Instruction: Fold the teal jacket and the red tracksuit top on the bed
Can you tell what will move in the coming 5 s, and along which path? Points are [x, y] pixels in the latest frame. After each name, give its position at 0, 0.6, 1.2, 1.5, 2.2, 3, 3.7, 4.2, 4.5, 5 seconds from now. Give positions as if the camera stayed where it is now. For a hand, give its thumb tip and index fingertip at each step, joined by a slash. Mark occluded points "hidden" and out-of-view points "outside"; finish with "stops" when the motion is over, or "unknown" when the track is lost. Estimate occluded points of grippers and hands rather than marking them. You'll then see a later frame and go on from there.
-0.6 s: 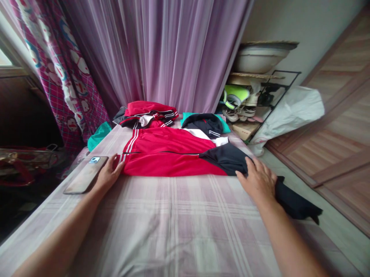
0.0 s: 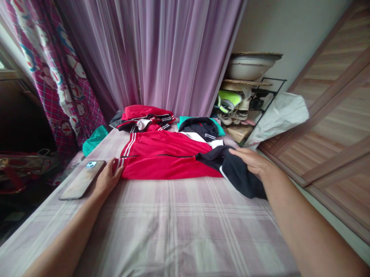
left hand: [123, 166]/[116, 158] [123, 167]/[117, 159] [167, 168]/[160, 167] [174, 159]/[171, 159] [168, 106]/[168, 110] [149, 171]/[152, 163] [152, 172]/[152, 161] [151, 172]/[150, 162] [150, 171]/[151, 162] [168, 183]/[170, 174]
right hand: [226, 150]/[225, 153] [210, 158]/[209, 153] [229, 163]/[227, 158] [232, 162]/[228, 158] [230, 159]/[229, 158] [206, 168]/[206, 161] [207, 166]/[208, 161] [184, 175]/[181, 168] [209, 166]/[206, 163] [216, 165]/[214, 162]

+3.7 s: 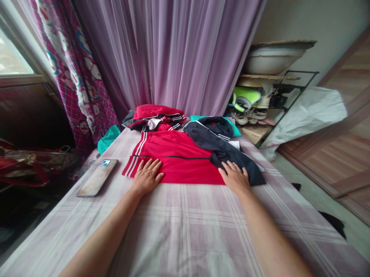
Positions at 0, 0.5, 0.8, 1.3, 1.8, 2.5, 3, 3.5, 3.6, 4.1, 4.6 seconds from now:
left hand: [163, 173]/[162, 162] [161, 173]/[161, 162] [161, 172]/[161, 162] [180, 186]/[181, 176] [132, 164]/[131, 160] [134, 168]/[129, 169] [138, 168]/[131, 171] unknown
right hand: [221, 169]/[221, 163] [196, 178]/[193, 170] [223, 169]/[219, 166] [231, 169]/[228, 165] [232, 169]/[227, 165] [248, 167]/[259, 167] [247, 168]/[257, 165] [256, 174]/[262, 170] [253, 176]/[261, 171] [224, 167]/[219, 162] [211, 171]/[207, 167]

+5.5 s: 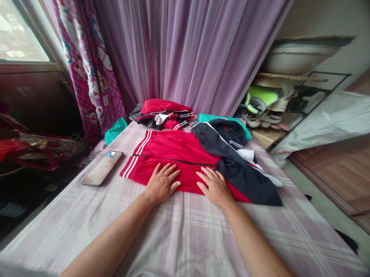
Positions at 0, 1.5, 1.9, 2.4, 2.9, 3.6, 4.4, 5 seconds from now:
left hand: [180, 182]/[181, 171] [161, 169]/[161, 165] [162, 169]/[161, 165] [162, 169]/[161, 165] [162, 169]/[160, 165] [179, 166]/[182, 162] [191, 143]/[191, 146] [164, 147]/[169, 148]
right hand: [199, 182]/[195, 173] [240, 171]/[236, 172] [254, 170]/[249, 173] [230, 174]/[227, 177] [244, 166]/[249, 158] [222, 179]/[216, 176] [225, 181]/[218, 179] [233, 182]/[225, 180]

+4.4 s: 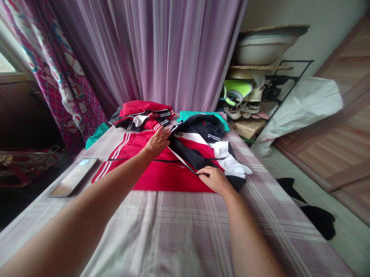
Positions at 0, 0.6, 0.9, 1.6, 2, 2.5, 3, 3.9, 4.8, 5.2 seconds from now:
left hand: [167, 142]/[168, 145] [140, 149]/[147, 150] [135, 149]/[140, 149] [120, 163]/[126, 163] [114, 181]/[121, 180] [116, 182]/[123, 180] [148, 154]/[148, 154] [190, 144]/[190, 146] [142, 172]/[143, 161] [143, 173]/[145, 162]
right hand: [201, 175]/[195, 174] [207, 175]/[201, 174] [207, 175]/[202, 174] [227, 175]/[220, 171] [233, 178]/[223, 175] [226, 179]/[220, 177] [216, 171]/[216, 176] [234, 179]/[236, 186] [198, 175]/[200, 164] [167, 167]/[168, 157]

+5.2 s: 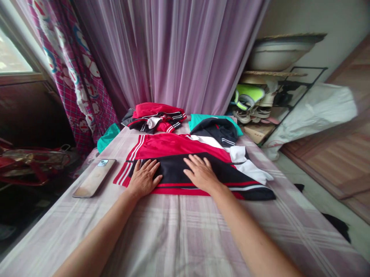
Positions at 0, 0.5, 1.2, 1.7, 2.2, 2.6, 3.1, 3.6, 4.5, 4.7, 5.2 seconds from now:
left hand: [162, 175]/[162, 164] [161, 175]/[162, 163] [161, 174]/[161, 163] [158, 172]/[158, 163] [140, 164]/[134, 163] [140, 159]/[136, 153] [159, 171]/[157, 161] stops
right hand: [187, 170]/[185, 160] [202, 164]/[201, 157] [229, 175]/[225, 167] [212, 181]/[210, 171] [212, 181]/[210, 171] [212, 181]/[210, 171] [212, 181]/[211, 171] [181, 168]/[181, 160] [259, 173]/[253, 172] [259, 178]/[259, 179] [263, 176]/[261, 172]

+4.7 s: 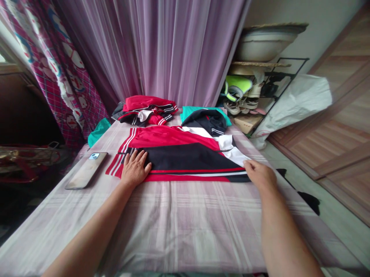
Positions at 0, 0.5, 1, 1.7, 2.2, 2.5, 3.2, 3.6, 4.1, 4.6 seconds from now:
left hand: [150, 163]/[148, 153] [150, 163]/[148, 153] [151, 163]/[148, 153] [151, 164]/[149, 154] [162, 170]/[164, 160] [150, 169]/[151, 159] [152, 169]/[152, 160] [151, 168]/[152, 160] [152, 168]/[152, 160] [133, 130]/[135, 131]
right hand: [243, 163]/[243, 164] [246, 160]/[245, 158] [202, 168]/[201, 158] [175, 167]/[175, 157] [175, 167]/[175, 157] [175, 167]/[175, 158] [176, 167]/[175, 158] [176, 167]/[176, 158] [193, 160]/[192, 155] [186, 124]/[185, 119]

